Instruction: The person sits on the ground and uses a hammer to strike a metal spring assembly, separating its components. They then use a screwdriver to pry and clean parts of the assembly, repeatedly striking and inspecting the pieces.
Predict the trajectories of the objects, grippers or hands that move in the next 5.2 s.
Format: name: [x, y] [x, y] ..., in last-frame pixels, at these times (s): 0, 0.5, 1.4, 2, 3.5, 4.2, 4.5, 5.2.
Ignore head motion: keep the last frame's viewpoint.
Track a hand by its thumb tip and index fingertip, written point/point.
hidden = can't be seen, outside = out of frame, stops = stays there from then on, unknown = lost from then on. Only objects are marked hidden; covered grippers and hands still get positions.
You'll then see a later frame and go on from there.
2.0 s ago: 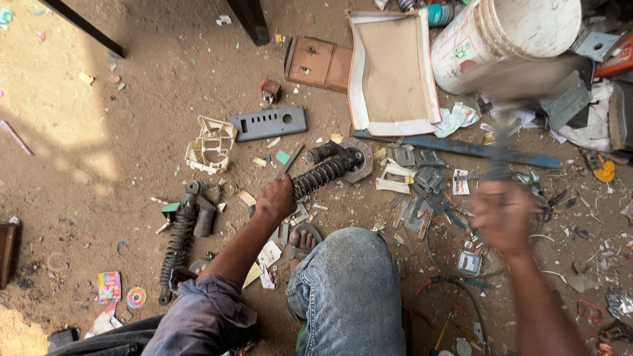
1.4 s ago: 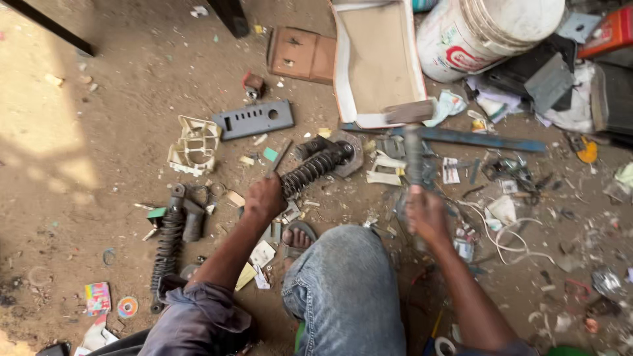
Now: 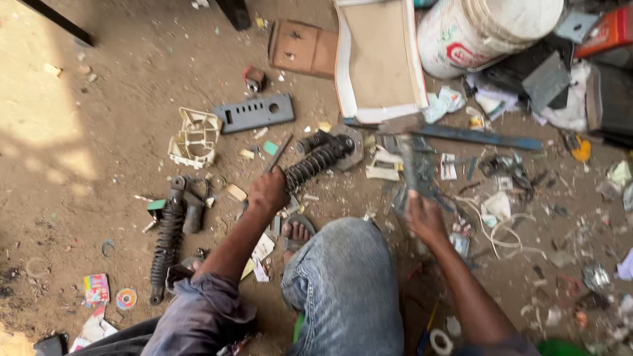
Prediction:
short sledge hammer: [408, 153] [456, 163] [382, 197] [372, 186] [472, 189] [441, 150] [380, 170] [388, 175]
coil spring shock absorber: [309, 166] [316, 173] [319, 199] [318, 181] [316, 174] stops
black cylindrical shock reservoir: [314, 141] [323, 148] [325, 173] [320, 156] [316, 151] [319, 142] stops
right hand: [417, 200]/[414, 219] [420, 197]/[411, 202] [406, 210]/[399, 227] [395, 209]/[388, 224] [469, 236]/[453, 254] [415, 196]/[408, 205] [389, 204]/[390, 225] [396, 214]/[398, 233]

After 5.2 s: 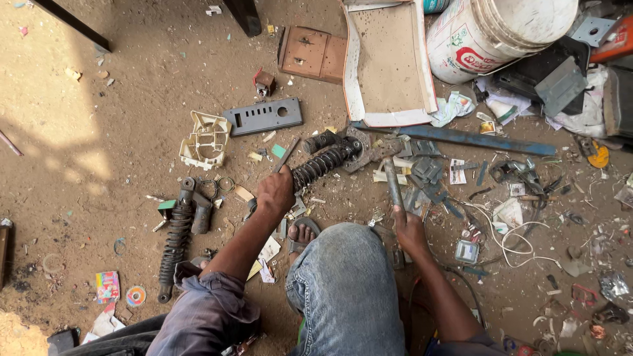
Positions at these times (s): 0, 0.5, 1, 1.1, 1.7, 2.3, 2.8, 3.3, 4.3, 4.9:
short sledge hammer: [390, 173] [378, 228] [373, 224] stops
coil spring shock absorber: [315, 167] [317, 170] [313, 172] [312, 172] [299, 192] [287, 203] [292, 206] [279, 215] [262, 201] [264, 198]
dark metal ring collar: hidden hidden hidden hidden hidden [314, 183] [327, 181] [343, 179] [381, 165] [365, 151]
large hexagonal metal nut: [356, 151] [356, 151] [356, 151] [356, 151] [343, 147] stops
left hand: [283, 192]/[280, 181] [285, 195]/[282, 181] [287, 201]/[281, 183] [282, 198]/[281, 183] [281, 200]/[278, 195] [266, 234]/[259, 209] [279, 233]/[271, 209] [263, 239]/[255, 216] [262, 238]/[244, 207] [261, 241]/[242, 207]
right hand: [397, 212]/[398, 231] [393, 251]/[403, 249] [357, 181]/[379, 158] [343, 185]/[375, 148] [343, 177]/[370, 141] [361, 213]/[370, 197] [321, 184]/[315, 175] [329, 188]/[344, 167] [368, 168]/[375, 155] [358, 161]/[357, 141]

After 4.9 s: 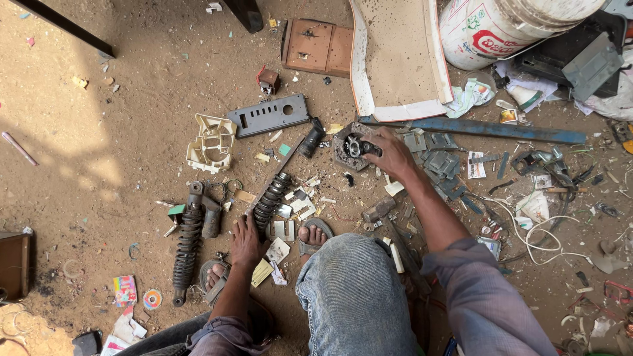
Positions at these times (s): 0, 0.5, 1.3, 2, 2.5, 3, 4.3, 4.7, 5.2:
metal shock eye mount: [355, 147] [387, 174] [372, 154] [425, 224] [440, 241] [446, 223] [481, 244] [417, 216] [409, 221]
dark metal ring collar: [371, 149] [402, 181] [424, 208] [444, 233] [461, 245] [463, 240] [527, 306] stops
left hand: [268, 245]/[247, 210] [268, 240]/[244, 206] [270, 241]/[248, 207] [270, 237]/[247, 202] [271, 239]/[247, 205] [269, 235]/[248, 204] [260, 214]/[254, 192] [275, 232]/[252, 201] [276, 235]/[253, 206]
right hand: [364, 159]/[362, 139] [381, 187]/[387, 167] [371, 162]/[377, 144] [428, 237]/[437, 217] [450, 254]/[457, 229] [444, 236]/[460, 221] [476, 248]/[490, 242] [416, 224]/[427, 212] [407, 226]/[417, 214]

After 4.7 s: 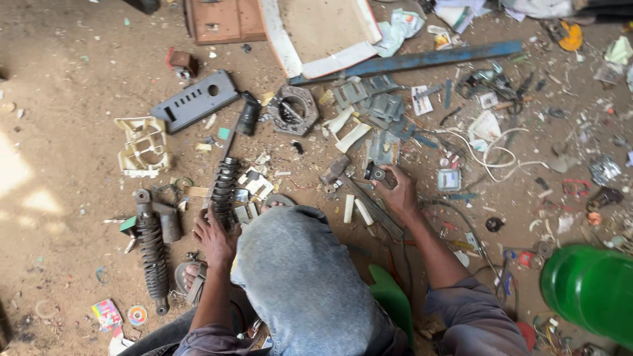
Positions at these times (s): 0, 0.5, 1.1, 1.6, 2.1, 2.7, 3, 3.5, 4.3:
short sledge hammer: [354, 190] [354, 190] [354, 190] [354, 190] [354, 190] [354, 190] [367, 185] [364, 186] [347, 121]
black cylindrical shock reservoir: [247, 116] [247, 116] [251, 123] [226, 167] [265, 188] [270, 186] [262, 180] [280, 156] [282, 137]
left hand: [241, 227]/[208, 204] [243, 230]/[210, 209] [240, 234]/[209, 213] [251, 203]/[216, 179] [268, 197]/[265, 178] [274, 199]/[258, 182] [267, 193]/[250, 172] [284, 169]/[277, 142] [286, 151]/[278, 137]
right hand: [376, 182]/[383, 169] [370, 187]/[377, 173] [256, 145]/[238, 139] [242, 178]/[239, 153] [274, 206]/[272, 176] [313, 204]/[317, 184] [384, 211]/[395, 198] [373, 210]/[382, 196] [340, 167]/[344, 169]

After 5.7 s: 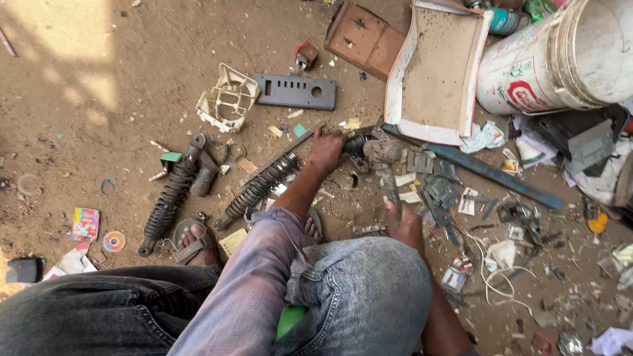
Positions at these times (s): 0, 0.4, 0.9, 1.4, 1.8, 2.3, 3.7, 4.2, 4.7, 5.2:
short sledge hammer: [386, 173] [505, 179] [561, 147] [462, 117] [384, 152] [372, 217] stops
black cylindrical shock reservoir: [353, 145] [356, 139] [352, 145] [343, 139] [338, 146] [324, 145] [354, 149] [390, 170] [391, 179] [339, 174]
left hand: [348, 160]/[346, 143] [348, 155]/[344, 141] [347, 158]/[343, 142] [337, 154]/[336, 140] [332, 150]/[328, 136] [326, 161]/[318, 138] [350, 147]/[369, 137] [391, 192]/[388, 157] [378, 191]/[389, 162] [341, 186]/[342, 164]
right hand: [392, 204]/[392, 211] [419, 186]/[413, 184] [438, 191]/[428, 192] [450, 174]/[443, 191] [381, 176]/[387, 180] [384, 245]/[395, 240] [392, 214]/[404, 200] [395, 196]/[426, 160] [388, 198]/[406, 166] [383, 283]/[393, 271]

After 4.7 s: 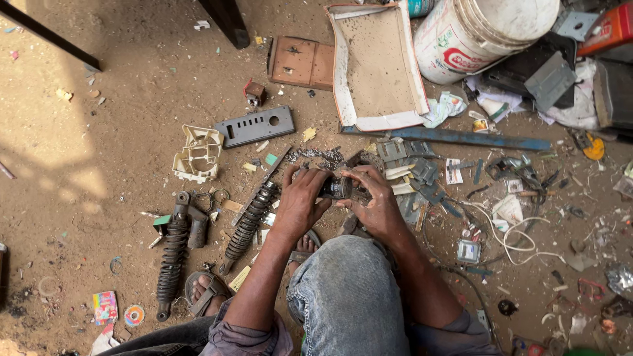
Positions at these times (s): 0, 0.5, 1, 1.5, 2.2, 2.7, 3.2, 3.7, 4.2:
black cylindrical shock reservoir: [334, 187] [301, 196] [285, 186] [302, 174] [291, 179] [290, 182] [287, 179] [325, 190] [277, 186]
yellow and blue screwdriver: hidden [460, 336] [448, 340] [462, 317] [351, 196] [350, 191] [351, 186] [339, 176] [383, 212]
left hand: [329, 202]/[330, 173] [306, 207]/[301, 186] [294, 200]/[281, 180] [317, 187]/[309, 164] [302, 175]/[307, 183] [303, 175]/[301, 181] [301, 193]/[291, 179] [332, 202]/[323, 180] [299, 186]/[279, 171]
right hand: [335, 206]/[341, 171] [379, 290]/[386, 274] [442, 348]/[448, 351] [442, 321]/[443, 326] [386, 210]/[367, 192] [386, 208]/[362, 191] [396, 198]/[362, 184] [366, 195]/[358, 177] [393, 224]/[391, 207]

